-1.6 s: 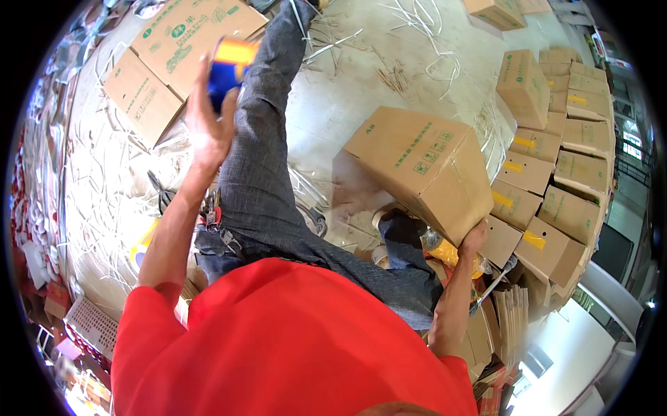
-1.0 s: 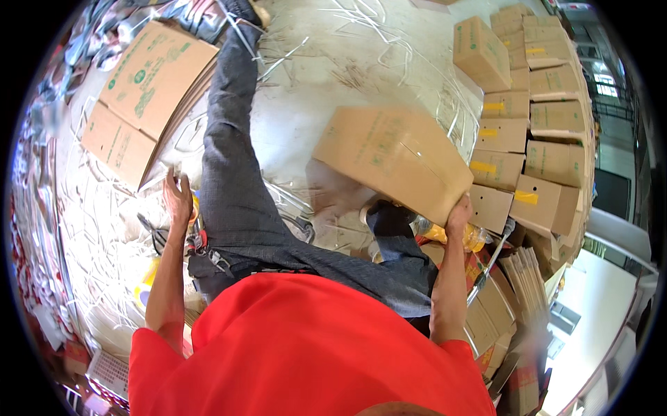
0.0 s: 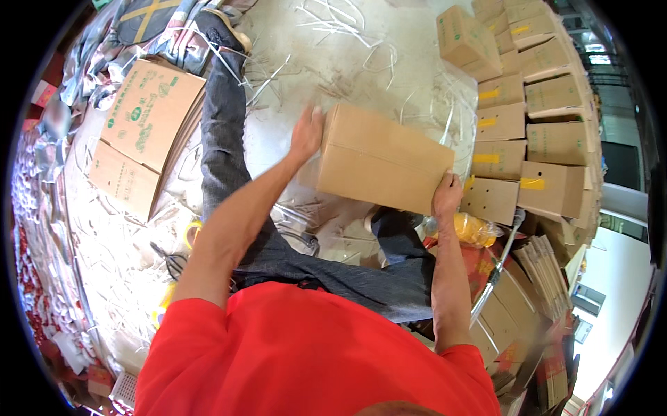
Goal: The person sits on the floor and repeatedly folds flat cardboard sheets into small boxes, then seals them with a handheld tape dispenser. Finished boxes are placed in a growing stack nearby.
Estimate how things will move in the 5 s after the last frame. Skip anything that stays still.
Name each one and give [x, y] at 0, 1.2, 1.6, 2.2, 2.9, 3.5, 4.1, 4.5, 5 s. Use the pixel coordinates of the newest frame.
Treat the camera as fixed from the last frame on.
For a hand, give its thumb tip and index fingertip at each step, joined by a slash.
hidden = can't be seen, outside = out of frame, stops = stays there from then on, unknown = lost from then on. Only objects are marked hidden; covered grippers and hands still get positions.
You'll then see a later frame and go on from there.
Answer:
assembled cardboard box with green print: [384, 159] hidden outside stops
foldable cardboard carton with green print: [144, 133] [144, 133] [144, 133] [153, 130] [111, 135] [367, 112] [408, 197] [371, 185] [339, 155]
left hand: [320, 112]/[311, 106] outside [177, 139]/[155, 130] [170, 193]/[149, 204] [137, 157]/[139, 152] [272, 168]/[272, 160] [342, 258]/[361, 222] [263, 159]/[264, 147] [267, 62]/[257, 49]
right hand: [450, 170]/[444, 178] [457, 193]/[460, 185] [431, 185]/[433, 176] [432, 184]/[433, 177] [412, 178]/[411, 169] [464, 153]/[466, 146] [468, 157]/[478, 164] [467, 165]/[461, 169] [429, 203]/[423, 201]

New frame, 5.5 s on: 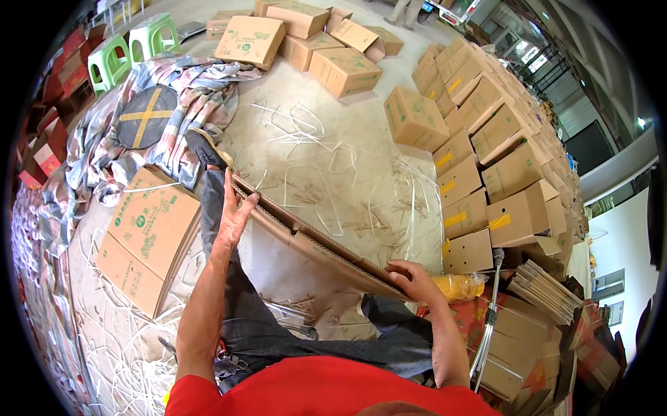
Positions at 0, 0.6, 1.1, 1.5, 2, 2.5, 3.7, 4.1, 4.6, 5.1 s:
left hand: [256, 195]/[227, 168] [251, 202]/[232, 188] [260, 198]/[257, 192] [284, 242]/[276, 236] [299, 264]/[283, 245] [284, 240]/[270, 205] [348, 244]/[353, 225] [345, 252]/[356, 227] [344, 255]/[354, 228] [207, 326]/[200, 320]
right hand: [389, 275]/[387, 265] [380, 285]/[385, 281] [385, 238]/[392, 243] [340, 258]/[354, 251] [361, 240]/[355, 240] [361, 269]/[362, 263] [360, 264]/[371, 249] [367, 261]/[374, 248] [374, 252]/[367, 248] [386, 246]/[376, 248]

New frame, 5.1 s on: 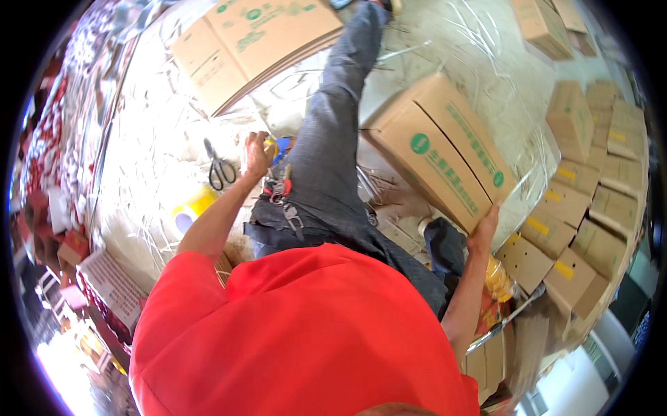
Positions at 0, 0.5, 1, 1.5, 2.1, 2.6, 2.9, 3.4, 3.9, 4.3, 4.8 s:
blue and orange tape dispenser: [275, 150] [242, 170] [334, 67] [519, 184] [512, 189] [506, 187] [511, 196] [508, 193] [509, 200] stops
foldable cardboard carton with green print: [443, 151] [422, 153] [433, 139] [415, 125] [438, 137] [434, 141] [440, 140] [455, 149] [459, 162] stops
left hand: [271, 146]/[267, 136] [259, 172]/[251, 162] [326, 81]/[307, 47] [481, 187]/[500, 161] [478, 182]/[501, 159] [475, 184]/[495, 159] [480, 187]/[503, 162] [472, 182]/[498, 158] [474, 186]/[498, 166] stops
right hand: [499, 199]/[487, 190] [477, 193]/[467, 188] [482, 188]/[475, 180] [463, 177]/[462, 172] [483, 185]/[482, 176] [482, 184]/[478, 174] [487, 188]/[487, 187] [503, 193]/[478, 189] [518, 202]/[488, 199] [511, 191]/[490, 185] [501, 184]/[483, 188]

